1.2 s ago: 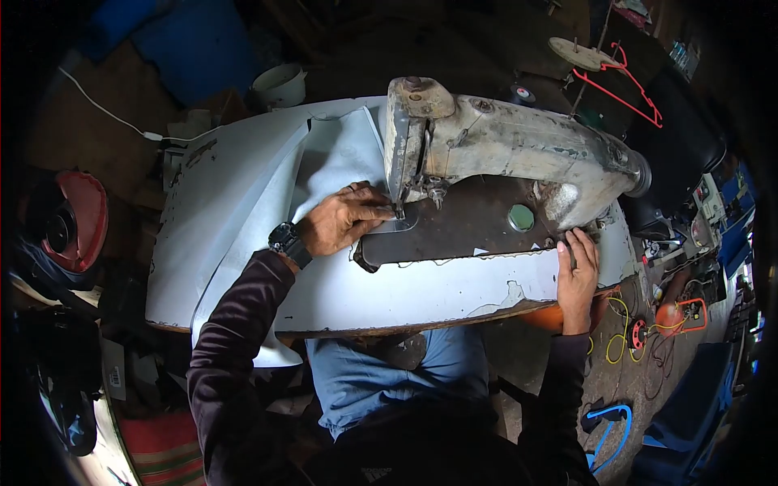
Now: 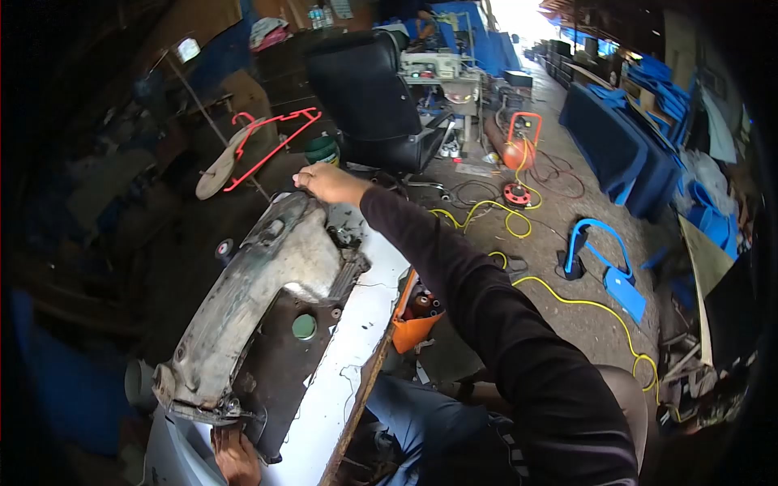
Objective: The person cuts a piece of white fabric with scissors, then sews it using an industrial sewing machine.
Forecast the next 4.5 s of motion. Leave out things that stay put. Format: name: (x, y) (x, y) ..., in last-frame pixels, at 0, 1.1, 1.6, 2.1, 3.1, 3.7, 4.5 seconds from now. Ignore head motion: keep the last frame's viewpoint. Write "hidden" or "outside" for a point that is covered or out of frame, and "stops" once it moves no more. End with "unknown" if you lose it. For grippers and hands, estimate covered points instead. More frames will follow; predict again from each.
white fabric piece: (188, 452) hidden hidden hidden (225, 480) (208, 477) (246, 458)
sewing machine handwheel: (304, 197) hidden hidden hidden (320, 192) stops

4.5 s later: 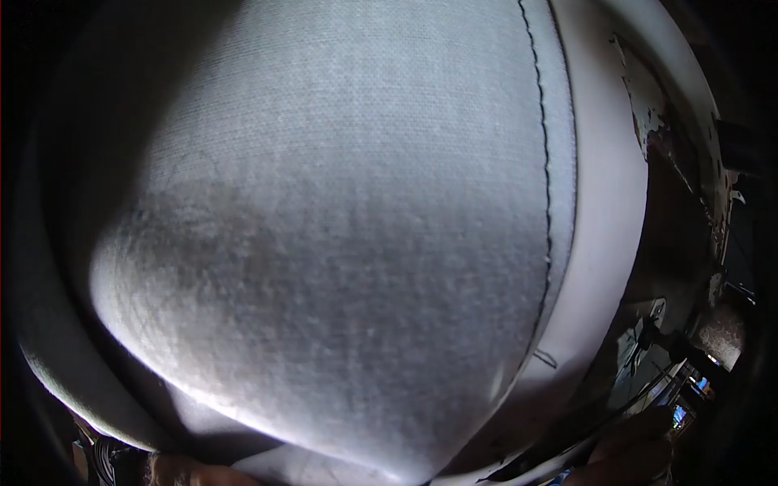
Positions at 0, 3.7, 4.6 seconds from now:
white fabric piece: (353, 231) hidden (196, 350)

